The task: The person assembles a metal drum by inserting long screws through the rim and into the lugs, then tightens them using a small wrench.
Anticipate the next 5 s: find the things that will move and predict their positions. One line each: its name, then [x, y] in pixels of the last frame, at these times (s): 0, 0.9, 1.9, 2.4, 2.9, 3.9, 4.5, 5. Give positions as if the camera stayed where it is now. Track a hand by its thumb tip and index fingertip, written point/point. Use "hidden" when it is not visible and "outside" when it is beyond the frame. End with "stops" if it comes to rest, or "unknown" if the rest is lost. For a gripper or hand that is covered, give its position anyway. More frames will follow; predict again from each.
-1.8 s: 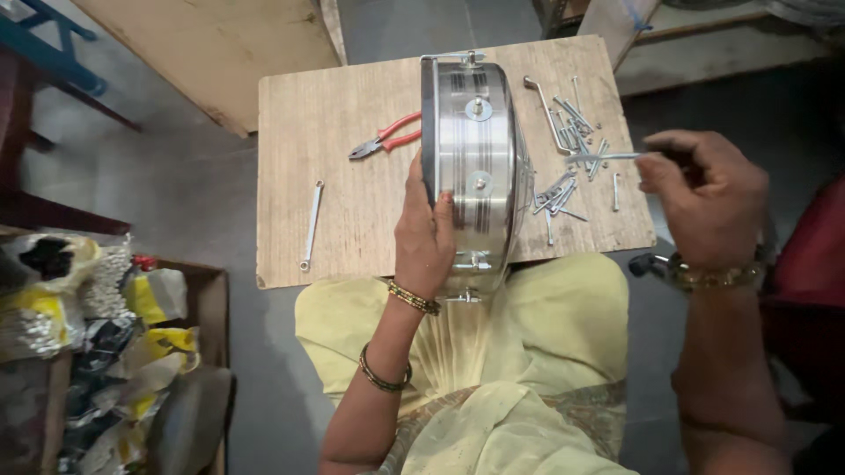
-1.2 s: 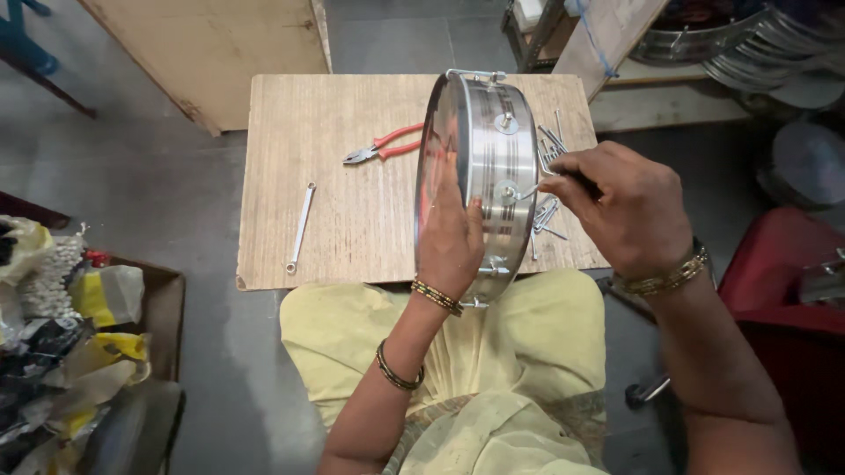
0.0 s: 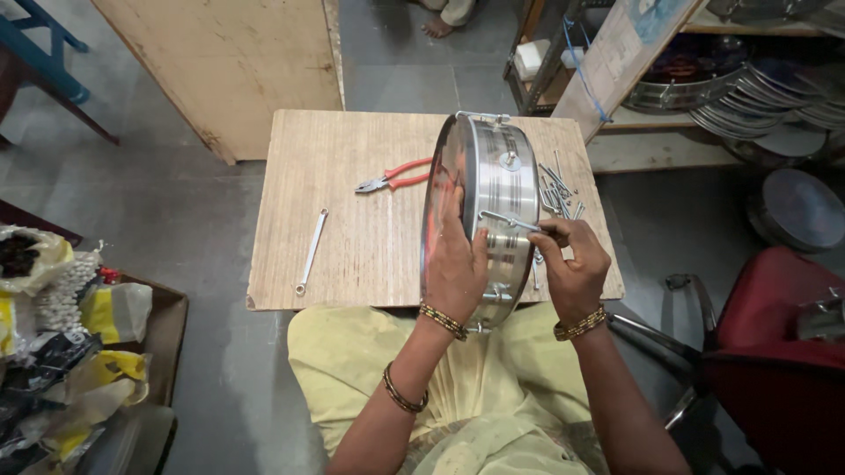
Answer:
long hooked screw: [508, 220] [487, 219] [482, 209] [479, 221] [482, 221] [484, 229] stops
left hand: [483, 232]/[452, 186] [460, 227]/[447, 215] [470, 223]/[439, 181] [466, 231]/[438, 192] [473, 234]/[445, 191] [472, 243]/[440, 195] [475, 241]/[447, 199] [474, 241]/[446, 198]
right hand: [536, 235]/[545, 226] [516, 225]/[518, 211] [509, 225]/[519, 206] [525, 219]/[543, 173] [508, 231]/[513, 216] [515, 236]/[524, 226] stops

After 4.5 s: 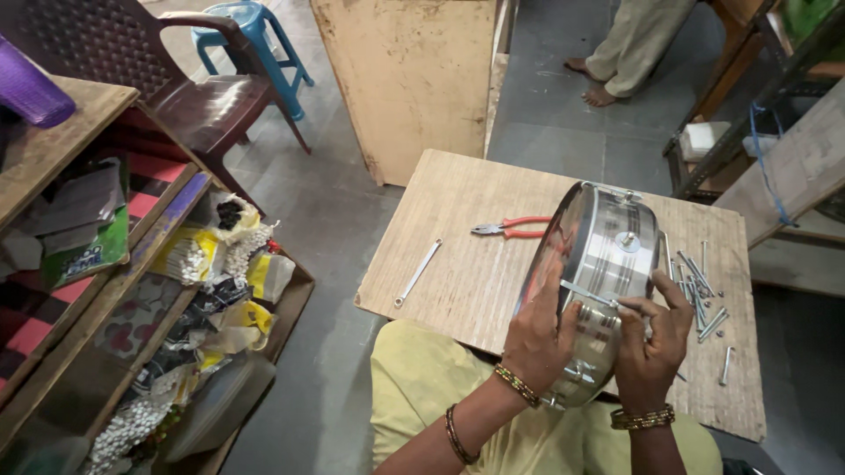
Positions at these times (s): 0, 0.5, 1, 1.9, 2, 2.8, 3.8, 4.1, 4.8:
steel drum: [594, 288] [597, 287] [596, 287] [600, 286] [597, 285] [588, 285] [597, 291] [593, 287] [609, 297]
long hooked screw: [589, 294] [588, 294] [589, 293] [584, 292] [582, 291] [557, 335] [559, 336] [556, 335] [578, 348]
long hooked screw: hidden hidden hidden hidden hidden [697, 352] [654, 368] [656, 363] [700, 297]
left hand: [575, 305]/[554, 258] [574, 305]/[554, 257] [572, 303]/[553, 258] [569, 301]/[553, 258] [567, 300]/[552, 259] [546, 274]/[532, 239] [556, 267]/[547, 240] [553, 268]/[542, 242] [571, 281]/[562, 246]
right hand: [623, 309]/[628, 300] [616, 311]/[626, 305] [617, 306]/[622, 299] [614, 309]/[619, 301] [611, 306]/[619, 298] [573, 347]/[581, 336] [634, 382]/[650, 388] [659, 378]/[663, 380] [705, 299]/[723, 282]

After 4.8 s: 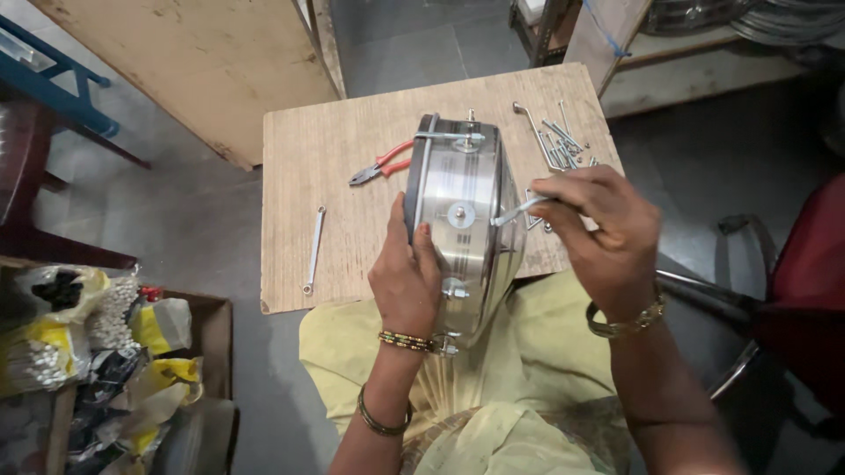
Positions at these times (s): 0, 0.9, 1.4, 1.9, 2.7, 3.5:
steel drum: [462, 227] [463, 231] [451, 235] [449, 237] [451, 233] [455, 246]
long hooked screw: [452, 292] [457, 296] [447, 291] [450, 302] [449, 289] [475, 294]
long hooked screw: [518, 211] [450, 197] [464, 217] [435, 220] [426, 216] [444, 222]
left hand: [420, 227]/[398, 193] [432, 230]/[405, 193] [413, 227]/[385, 192] [424, 234]/[394, 191] [417, 230]/[394, 191] [437, 251]/[403, 212]
right hand: [535, 201]/[542, 179] [461, 199]/[460, 174] [491, 225]/[503, 210] [470, 217]/[478, 213] [475, 212]/[476, 196] [494, 216]/[503, 206]

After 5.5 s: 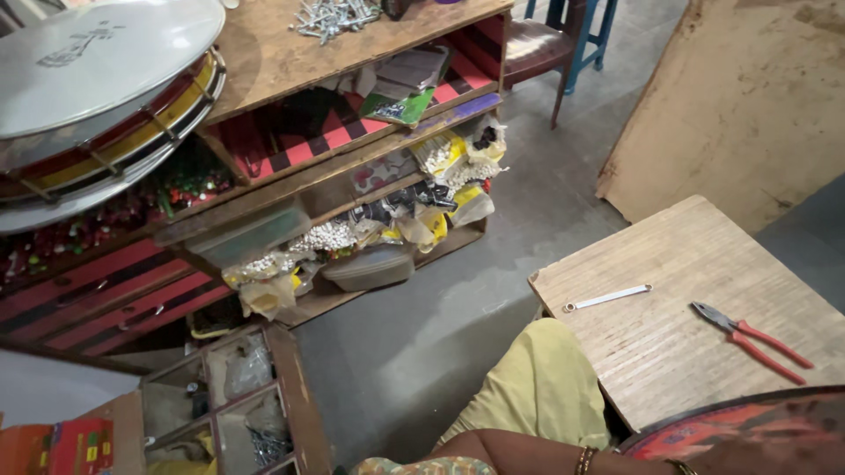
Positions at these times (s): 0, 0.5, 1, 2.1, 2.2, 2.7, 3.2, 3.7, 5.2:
steel drum: [746, 438] [782, 438] [829, 460] outside outside outside outside outside outside
left hand: outside/[842, 444] outside/[838, 439] outside/[844, 431] outside outside outside outside outside [844, 430]/[837, 381]

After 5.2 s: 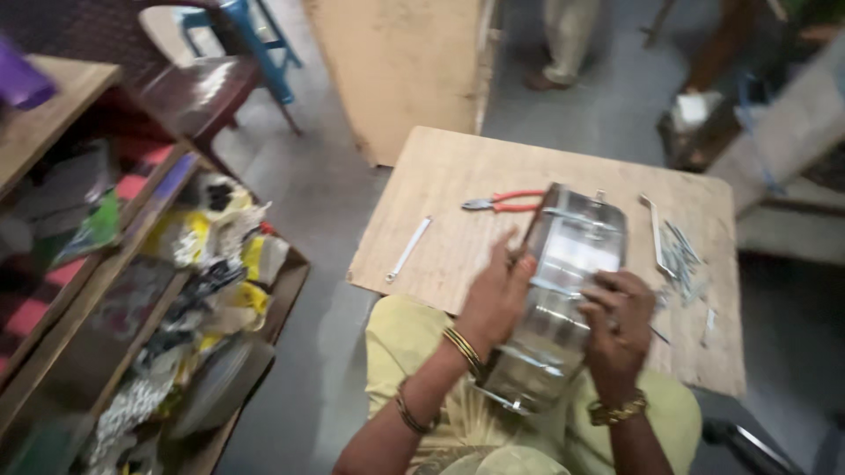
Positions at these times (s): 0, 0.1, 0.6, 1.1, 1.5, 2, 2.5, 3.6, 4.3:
steel drum: [554, 297] [547, 302] [547, 317] [527, 318] [524, 318] [515, 288] [535, 256] [547, 252] [540, 251]
long hooked screw: [552, 314] [539, 318] [517, 324] [486, 337] [465, 392] [477, 390] [512, 335] [529, 338] [513, 345]
long hooked screw: [576, 219] [569, 224] [539, 245] [516, 259] [483, 308] [474, 331] [519, 266] [525, 274] [504, 284]
left hand: [528, 260]/[512, 227] [535, 243]/[513, 206] [535, 247]/[522, 217] [525, 257]/[516, 243] [492, 297]/[487, 266] [473, 304]/[464, 284] [495, 257]/[492, 235] [504, 255]/[498, 234] [494, 261]/[480, 242]
right hand: [587, 302]/[587, 294] [566, 317]/[568, 307] [628, 333]/[627, 314] [559, 353]/[538, 353] [567, 343]/[549, 343] [581, 300]/[561, 298] [559, 293]/[573, 268] [543, 283]/[550, 270] [683, 340]/[685, 336]

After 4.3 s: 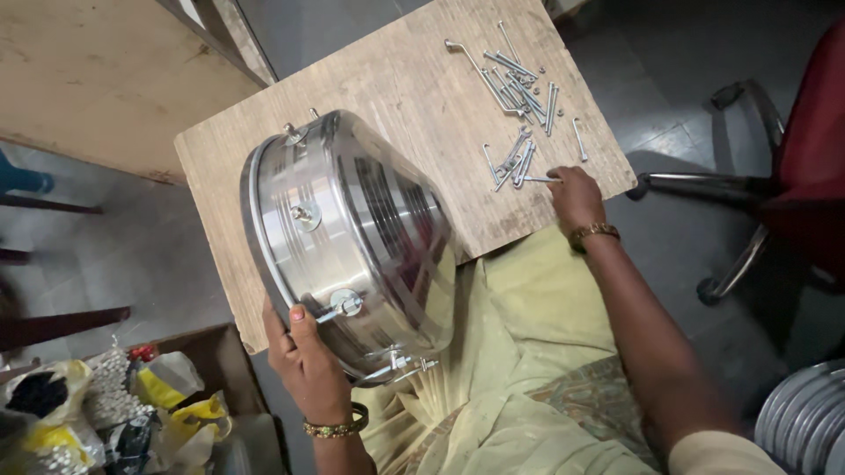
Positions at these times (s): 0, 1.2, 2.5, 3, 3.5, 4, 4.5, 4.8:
steel drum: [346, 244] [338, 264] [324, 315] [316, 320] [319, 320] [324, 321] [318, 319] [322, 331]
long hooked screw: [383, 371] [377, 380] [365, 437] [359, 445] [362, 448] [365, 446] [368, 445] [376, 454]
long hooked screw: [333, 313] [337, 315] [347, 373] [347, 381] [349, 382] [355, 381] [354, 379] [361, 383]
long hooked screw: [541, 179] [523, 190] [218, 356] [290, 291] [284, 310] [261, 332] [258, 326] [268, 338]
left hand: [298, 308]/[277, 284] [300, 315]/[276, 282] [306, 348]/[252, 313] [305, 354]/[249, 323] [307, 356]/[246, 325] [305, 357]/[234, 327] [299, 344]/[236, 312] [308, 358]/[235, 331]
right hand: [552, 183]/[552, 175] [535, 182]/[539, 175] [262, 313]/[232, 301] [322, 237]/[311, 224] [343, 273]/[334, 268] [337, 279]/[333, 271] [336, 291]/[323, 273] [331, 284]/[327, 270]

